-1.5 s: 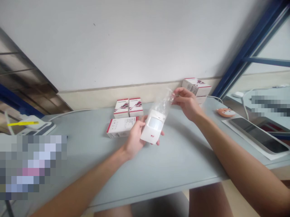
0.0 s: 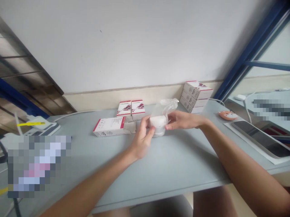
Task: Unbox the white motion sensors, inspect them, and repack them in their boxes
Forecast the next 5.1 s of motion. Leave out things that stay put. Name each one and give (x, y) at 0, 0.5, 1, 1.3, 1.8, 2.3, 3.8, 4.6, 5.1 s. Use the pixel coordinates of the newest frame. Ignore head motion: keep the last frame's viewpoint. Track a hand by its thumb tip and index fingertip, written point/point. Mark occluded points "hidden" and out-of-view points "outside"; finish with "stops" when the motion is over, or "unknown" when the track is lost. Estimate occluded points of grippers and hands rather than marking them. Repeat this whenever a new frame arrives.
white motion sensor: (158, 125) (159, 125) (160, 123) (160, 124) (157, 124) (152, 120) (139, 111) (143, 113) (149, 112)
clear plastic bag: (162, 114) (161, 118) (160, 119) (162, 121) (159, 122) (152, 117) (142, 111) (144, 112) (150, 112)
left hand: (156, 126)/(155, 118) (157, 136)/(158, 126) (159, 130)/(154, 119) (161, 135)/(158, 122) (163, 132)/(157, 124) (158, 124)/(153, 120) (142, 110)/(142, 104) (147, 114)/(144, 106) (151, 122)/(141, 103)
right hand: (165, 131)/(157, 123) (165, 136)/(163, 131) (165, 137)/(159, 127) (164, 138)/(159, 132) (161, 139)/(155, 134) (158, 135)/(154, 130) (160, 111)/(161, 108) (155, 112)/(158, 113) (162, 112)/(165, 109)

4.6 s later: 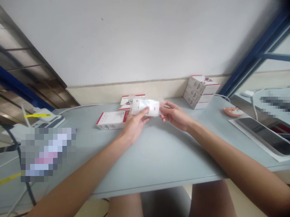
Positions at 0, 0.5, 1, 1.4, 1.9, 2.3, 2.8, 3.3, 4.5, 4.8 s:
white motion sensor: (145, 107) (152, 106) (154, 105) (151, 108) (154, 112) (156, 103) (147, 105) (146, 112) (157, 100) (156, 99)
clear plastic bag: (147, 106) (152, 106) (155, 105) (152, 108) (155, 112) (156, 103) (148, 105) (146, 110) (158, 97) (157, 97)
red and white sensor box: (112, 120) (112, 120) (112, 120) (112, 120) (112, 120) (112, 120) (112, 120) (112, 120) (145, 114) (149, 115)
left hand: (149, 108)/(146, 100) (153, 116)/(143, 97) (155, 113)/(147, 99) (152, 111)/(146, 105) (148, 104)/(152, 114) (148, 113)/(152, 106) (139, 97)/(145, 106) (138, 97)/(142, 108) (154, 121)/(155, 117) (154, 119)/(153, 106)
right hand: (158, 106)/(160, 107) (165, 106)/(168, 103) (168, 110)/(170, 102) (163, 108)/(167, 107) (165, 102)/(169, 106) (165, 102)/(169, 104) (162, 105)/(166, 107) (149, 124)/(147, 103) (154, 116)/(156, 101) (159, 114)/(150, 105)

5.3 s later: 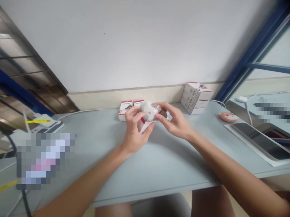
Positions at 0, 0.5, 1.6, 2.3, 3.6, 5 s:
red and white sensor box: (145, 124) (145, 125) (153, 128) (151, 128) (151, 127) (154, 124)
small white mounting bracket: (163, 120) (163, 120) (150, 116) (150, 116) (151, 117) (155, 116)
left hand: (151, 123)/(146, 115) (151, 121)/(144, 121) (152, 121)/(151, 106) (138, 118)/(141, 114) (150, 125)/(153, 120) (151, 127)/(152, 118)
right hand: (157, 115)/(152, 106) (163, 110)/(160, 107) (156, 116)/(154, 117) (156, 120)/(155, 119) (157, 118)/(153, 118) (159, 113)/(162, 115)

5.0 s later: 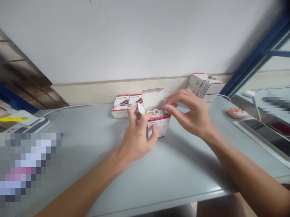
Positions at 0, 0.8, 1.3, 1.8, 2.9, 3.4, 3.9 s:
red and white sensor box: (158, 124) (157, 124) (158, 123) (158, 122) (123, 100) (118, 95) (119, 99)
left hand: (153, 126)/(154, 115) (154, 125)/(149, 108) (154, 127)/(152, 113) (153, 126)/(154, 112) (109, 100)/(113, 99) (103, 101)/(110, 97) (143, 120)/(150, 112)
right hand: (163, 108)/(167, 112) (165, 109)/(156, 113) (167, 109)/(160, 108) (161, 119)/(158, 114) (121, 107)/(118, 107) (118, 112)/(106, 107) (201, 88)/(207, 77)

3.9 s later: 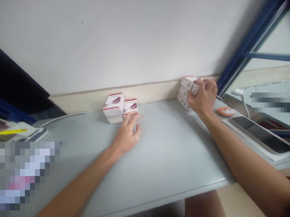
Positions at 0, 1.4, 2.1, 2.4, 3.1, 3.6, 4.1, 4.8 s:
red and white sensor box: (195, 86) (142, 123) (143, 124) (146, 125) (149, 128) (154, 132) (140, 128) (141, 125)
left hand: (137, 125)/(142, 117) (151, 132)/(136, 115) (151, 132)/(134, 111) (152, 134)/(137, 113) (156, 137)/(145, 119) (155, 138)/(154, 129) (149, 130)/(140, 120) (142, 128)/(130, 119)
right hand: (189, 91)/(193, 80) (145, 133)/(142, 115) (145, 131)/(140, 116) (147, 132)/(144, 119) (159, 106)/(155, 108) (148, 114)/(148, 117) (152, 125)/(142, 121) (155, 114)/(150, 113)

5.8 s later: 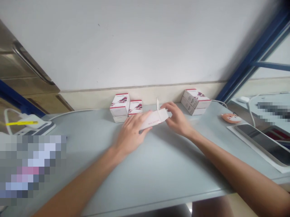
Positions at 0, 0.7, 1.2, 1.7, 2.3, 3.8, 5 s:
red and white sensor box: (152, 119) (150, 130) (143, 125) stops
white motion sensor: hidden (178, 102) (162, 117) (153, 125) (163, 123) (157, 135) (162, 139)
clear plastic bag: hidden (177, 102) (163, 115) (155, 122) (166, 118) (172, 115) (175, 110)
left hand: (149, 126)/(153, 113) (145, 122)/(147, 117) (162, 128)/(153, 118) (155, 122)/(157, 122) (161, 128)/(166, 126) (150, 128)/(164, 129) (157, 129)/(166, 139)
right hand: (162, 114)/(160, 114) (188, 94)/(189, 97) (174, 100)/(174, 103) (165, 107)/(166, 114) (178, 94)/(174, 101) (171, 103)/(168, 113) (193, 84)/(193, 94)

